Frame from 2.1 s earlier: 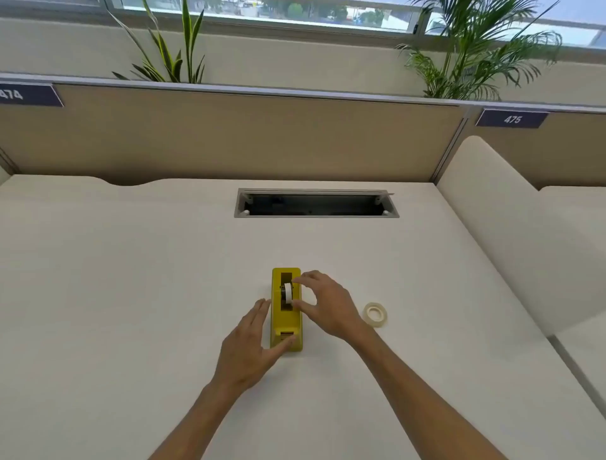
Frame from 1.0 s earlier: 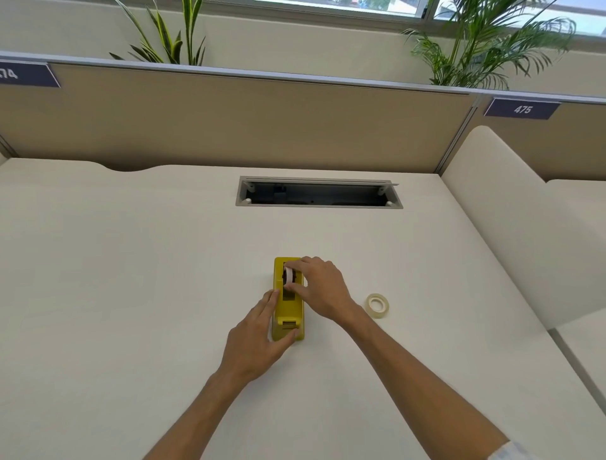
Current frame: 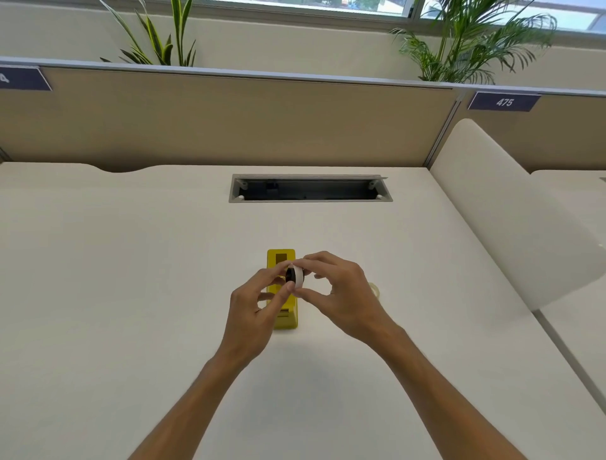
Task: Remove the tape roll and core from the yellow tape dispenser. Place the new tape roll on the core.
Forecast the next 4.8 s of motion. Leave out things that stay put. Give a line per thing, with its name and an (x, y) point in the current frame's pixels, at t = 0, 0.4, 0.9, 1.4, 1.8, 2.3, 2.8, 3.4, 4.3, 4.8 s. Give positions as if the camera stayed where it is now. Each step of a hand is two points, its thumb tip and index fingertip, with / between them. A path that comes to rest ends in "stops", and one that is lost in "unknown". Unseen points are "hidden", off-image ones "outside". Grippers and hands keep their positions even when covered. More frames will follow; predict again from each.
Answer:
black plastic tape core: (293, 276) (294, 276) (292, 275) (291, 277) (293, 280) (297, 285) (294, 291) (287, 294) (303, 302) (305, 298)
thin white tape roll: (298, 277) (302, 278) (326, 284) (328, 287) (328, 291) (328, 291) (328, 291) (328, 291) hidden hidden
cream tape roll: (372, 292) (372, 292) (372, 292) (372, 292) (372, 292) (372, 292) (369, 292) (366, 291) (312, 305) (303, 299)
left hand: (289, 284)/(292, 261) (292, 284)/(294, 265) (286, 280)/(292, 261) (287, 284)/(291, 266) (288, 288)/(292, 268) (287, 285)/(292, 270) (290, 293)/(292, 281) (283, 301)/(287, 283) (297, 310)/(302, 290) (297, 309)/(300, 289)
right hand: (294, 290)/(291, 263) (295, 291)/(297, 262) (315, 293)/(319, 272) (319, 294)/(326, 262) (310, 277)/(309, 278) (300, 290)/(298, 278) (331, 283)/(336, 271) (356, 291)/(367, 279) (310, 315)/(312, 288) (298, 309)/(310, 286)

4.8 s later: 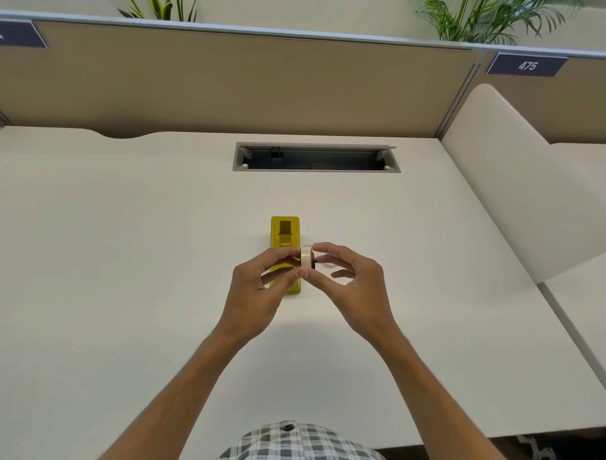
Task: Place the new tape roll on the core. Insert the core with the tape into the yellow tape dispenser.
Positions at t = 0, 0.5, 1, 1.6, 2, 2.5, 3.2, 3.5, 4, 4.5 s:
black plastic tape core: (309, 259) (304, 254) (295, 251) (284, 235) stops
cream tape roll: (306, 259) (313, 255) (301, 250) (289, 232) (284, 228) (285, 228) (284, 230) stops
left hand: (300, 270)/(303, 251) (309, 270)/(300, 237) (299, 266)/(299, 235) (286, 251)/(281, 223) (279, 244)/(285, 220) (280, 242)/(286, 222) (281, 244)/(286, 225) (279, 249)/(287, 228) (286, 247)/(286, 229) (282, 236)/(280, 221)
right hand: (301, 268)/(313, 247) (299, 251)/(314, 253) (296, 246)/(305, 249) (285, 232)/(292, 238) (282, 228)/(289, 237) (283, 230)/(290, 239) (283, 231)/(292, 238) (281, 234)/(290, 238) (290, 256)/(288, 241) (294, 256)/(288, 241)

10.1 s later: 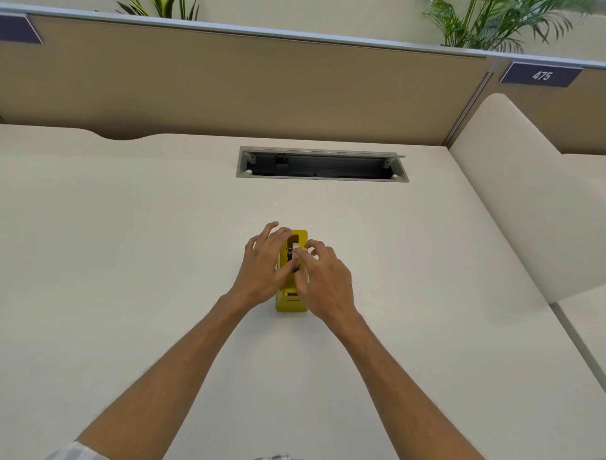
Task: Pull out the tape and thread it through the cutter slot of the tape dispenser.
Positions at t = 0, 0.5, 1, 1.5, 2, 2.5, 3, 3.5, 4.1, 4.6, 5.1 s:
left hand: (296, 254)/(293, 234) (295, 254)/(291, 233) (296, 253)/(294, 234) (300, 254)/(294, 236) (298, 253)/(292, 235) (298, 259)/(297, 242) (297, 260)/(300, 245) (299, 261)/(299, 245) (298, 262)/(298, 244) (299, 262)/(296, 243) (300, 261)/(296, 237)
right hand: (302, 267)/(298, 253) (303, 268)/(298, 253) (304, 269)/(298, 252) (305, 269)/(297, 252) (305, 269)/(297, 253) (304, 268)/(297, 251) (300, 257)/(296, 244) (299, 257)/(299, 257) (300, 257)/(300, 254) (299, 262)/(301, 263) (300, 254)/(299, 254)

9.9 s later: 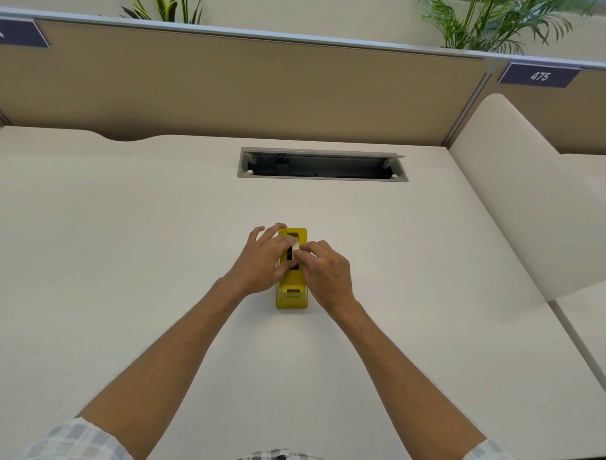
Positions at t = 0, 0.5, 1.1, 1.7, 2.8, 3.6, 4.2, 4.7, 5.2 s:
right hand: (303, 256)/(300, 257) (301, 257)/(300, 253) (299, 256)/(300, 255) (301, 252)/(302, 252) (299, 253)/(299, 253) (300, 253)/(299, 253) (300, 254)/(299, 253) (299, 254)/(299, 252) (300, 250)/(302, 244)

